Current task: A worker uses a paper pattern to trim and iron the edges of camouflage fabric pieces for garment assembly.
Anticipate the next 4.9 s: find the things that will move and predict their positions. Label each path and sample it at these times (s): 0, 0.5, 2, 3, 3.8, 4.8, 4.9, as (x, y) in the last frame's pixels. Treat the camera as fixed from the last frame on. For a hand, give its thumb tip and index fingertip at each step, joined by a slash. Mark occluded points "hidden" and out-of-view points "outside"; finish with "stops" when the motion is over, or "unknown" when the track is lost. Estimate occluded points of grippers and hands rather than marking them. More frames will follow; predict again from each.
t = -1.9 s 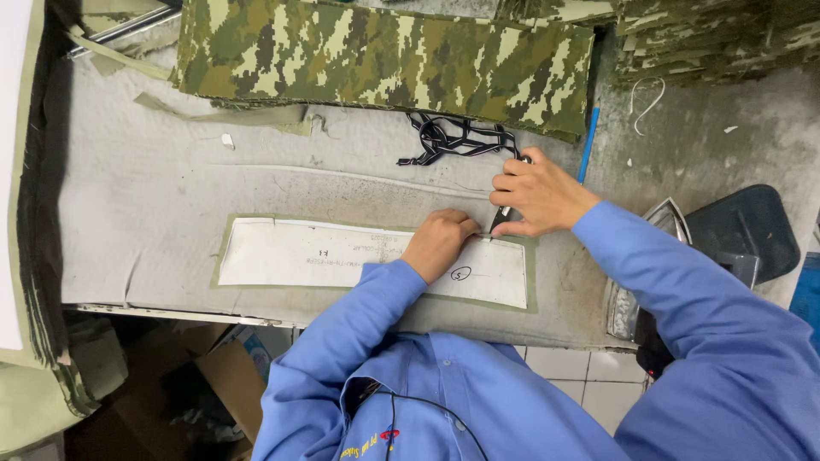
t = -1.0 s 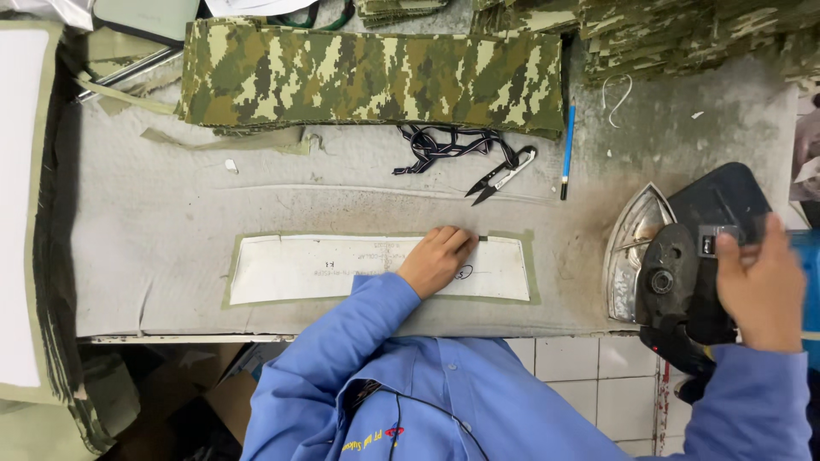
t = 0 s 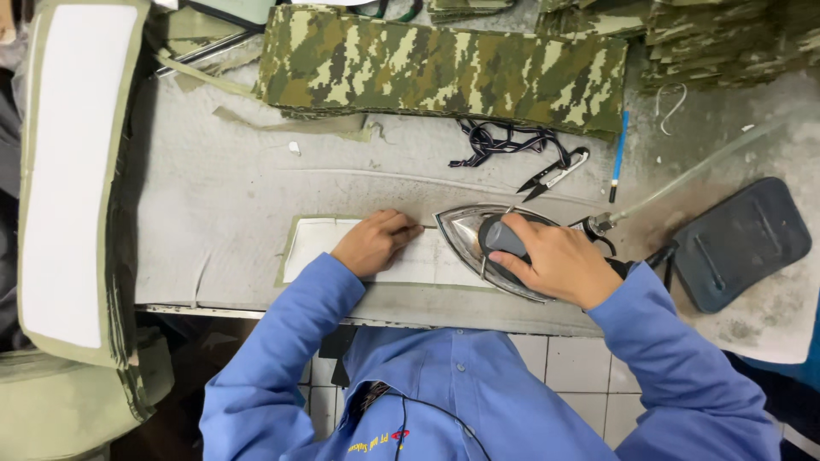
steam iron: (512, 251) (423, 234) (593, 278) (705, 263) stops
white paper pattern: (423, 256) (414, 260) (417, 256) (432, 261) (433, 178) stops
camouflage fabric piece with white lining: (423, 257) (418, 262) (420, 259) (433, 262) (432, 257) (460, 70) (460, 73)
left hand: (411, 247)/(419, 238) (360, 243)/(370, 236) (323, 244)/(327, 231) (304, 262)/(297, 264) (304, 266)/(281, 258) (367, 41)/(353, 36) (360, 33)/(349, 32)
right hand: (497, 260)/(505, 230) (418, 248)/(429, 218) (607, 252)/(627, 238) (550, 282)/(580, 270) (495, 247)/(502, 242) (578, 107)/(627, 71) (573, 102)/(588, 80)

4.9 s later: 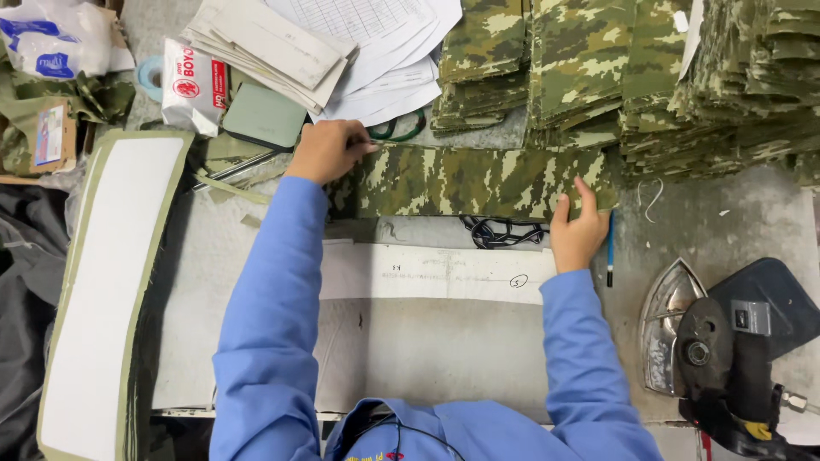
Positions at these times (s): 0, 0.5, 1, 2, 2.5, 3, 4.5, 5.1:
white paper pattern: (436, 273) (436, 273) (436, 273) (436, 273) (436, 273) (436, 273) (452, 273) (445, 342)
camouflage fabric piece with white lining: (105, 295) (105, 295) (105, 295) (122, 299) (456, 396) (443, 342) (452, 346) (452, 346)
left hand: (376, 152)/(366, 151) (235, 75)/(231, 64) (54, 163)/(64, 170) (143, 324)/(92, 326) (412, 373)/(413, 367) (340, 330)/(329, 323) (323, 276)/(315, 272) (315, 356)/(308, 352)
right hand: (566, 203)/(578, 185) (354, 374)/(340, 348) outside (542, 351)/(543, 350) (549, 382)/(550, 376) (566, 321)/(581, 323) (587, 295)/(592, 276) (578, 361)/(576, 345)

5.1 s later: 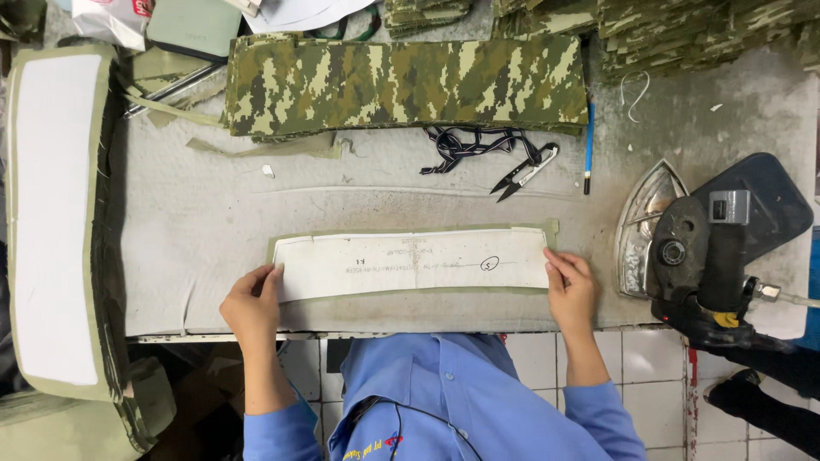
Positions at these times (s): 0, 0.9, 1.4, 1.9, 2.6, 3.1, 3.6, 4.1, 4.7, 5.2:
thread snips with striped cord: (525, 172) (485, 182) (332, 210) (257, 224) (271, 215) (280, 208) (368, 208) (524, 193) (517, 194) (519, 166)
white paper pattern: (413, 260) (404, 269) (362, 284) (341, 282) (335, 277) (333, 271) (363, 269) (405, 258) (414, 252) (416, 254)
camouflage fabric piece with white lining: (413, 261) (412, 269) (398, 272) (391, 269) (390, 268) (388, 265) (401, 264) (407, 263) stops
left hand: (280, 280)/(273, 277) (280, 274)/(281, 271) (283, 273)/(284, 268) (283, 277)/(293, 265) (281, 274)/(291, 264) (279, 273)/(289, 262) (305, 269)/(294, 261) (460, 241)/(456, 222) (495, 229)/(497, 232) (491, 246)/(504, 235)
right hand: (551, 273)/(549, 257) (536, 183)/(513, 168) (395, 189)/(393, 186) (313, 236)/(323, 202) (313, 239)/(320, 202) (310, 239)/(316, 202) (388, 241)/(391, 201) (515, 223)/(526, 192) (512, 228)/(518, 196) (684, 206)/(717, 162)

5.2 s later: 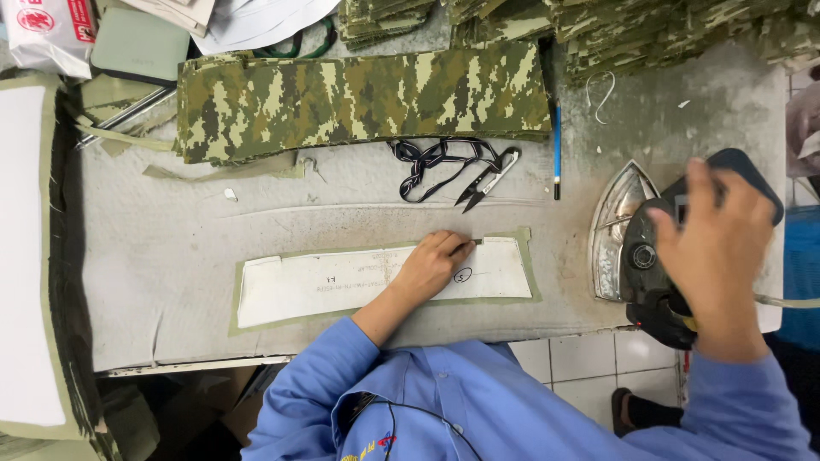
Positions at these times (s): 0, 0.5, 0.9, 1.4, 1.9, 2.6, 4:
steam iron: (660, 254) (541, 278) (478, 268) (382, 267) (368, 262) (351, 272) (653, 255)
white paper pattern: (384, 275) (379, 269) (380, 271) (370, 283) (354, 283) (345, 284) (378, 227)
camouflage fabric piece with white lining: (384, 277) (380, 270) (380, 274) (367, 286) (350, 287) (341, 288) (379, 286)
left hand: (463, 261)/(475, 249) (462, 259)/(464, 253) (389, 269)/(399, 262) (305, 278)/(317, 270) (284, 272)/(282, 264) (275, 295)/(271, 266) (210, 291)/(199, 278)
right hand: (645, 219)/(675, 174) (547, 282)/(553, 245) (464, 286)/(460, 243) (362, 290)/(355, 246) (346, 290)/(340, 247) (319, 310)/(317, 271) (533, 233)/(552, 223)

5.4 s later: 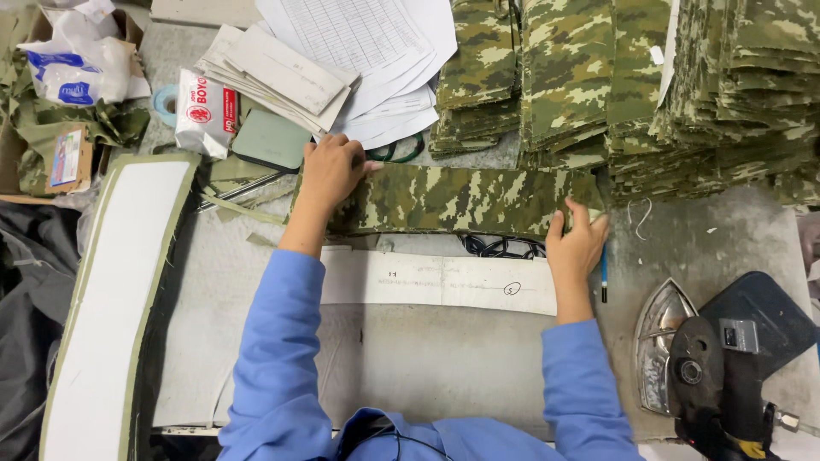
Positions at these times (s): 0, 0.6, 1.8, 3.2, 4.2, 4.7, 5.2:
thread snips with striped cord: (551, 270) (551, 270) (551, 270) (551, 270) (543, 281) (381, 296) (352, 300)
white paper pattern: (439, 282) (439, 282) (439, 282) (440, 357) (443, 364) (431, 366) (422, 366)
camouflage fabric piece with white lining: (109, 314) (112, 309) (437, 359) (435, 357) (446, 362) stops
left hand: (380, 171)/(356, 170) (120, 337)/(64, 362) (334, 336)/(324, 327) (312, 365)/(306, 362) (314, 365)/(311, 361) (313, 366)/(312, 361) (306, 366)/(308, 361)
right hand: (561, 220)/(569, 208) (539, 313)/(550, 303) (554, 339)/(564, 338) (569, 372)/(566, 365) (548, 287)/(538, 278) (375, 323)/(392, 297) (345, 332)/(357, 301)

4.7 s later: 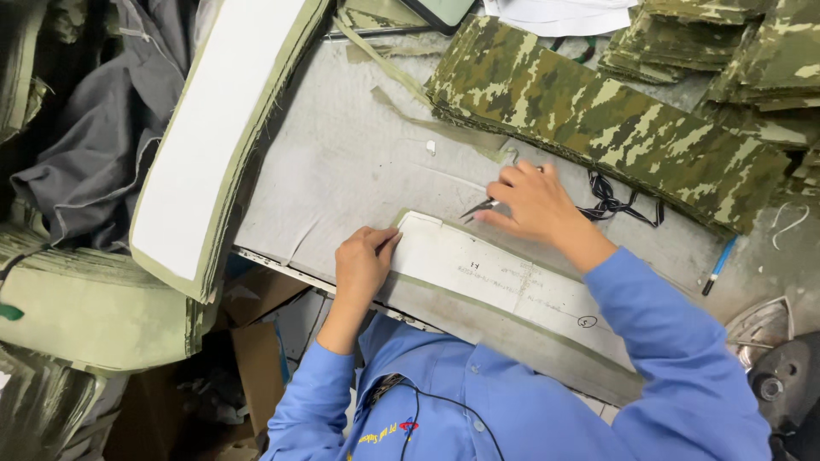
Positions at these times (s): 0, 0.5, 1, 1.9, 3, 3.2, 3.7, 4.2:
thread snips with striped cord: (493, 201) (458, 192) (455, 192) (636, 264) (647, 270) (681, 252) stops
steam iron: (782, 371) (782, 371) (782, 371) (782, 371) (782, 371) (782, 371) (747, 382) (631, 330)
camouflage fabric piece with white lining: (518, 289) (516, 289) (515, 287) (505, 288) (481, 283) (483, 281) (483, 277) (492, 280)
left hand: (399, 245)/(398, 240) (395, 241)/(396, 238) (394, 241)/(396, 237) (499, 265)/(500, 242) (606, 302)/(607, 303) (606, 308)/(610, 303) (602, 307)/(603, 302) (537, 284)/(543, 282)
right hand: (480, 225)/(501, 207) (442, 224)/(464, 198) (443, 223)/(463, 197) (609, 286)/(632, 262) (628, 296)/(642, 270) (692, 287)/(699, 245) (775, 377)/(798, 357) (641, 340)/(646, 303)

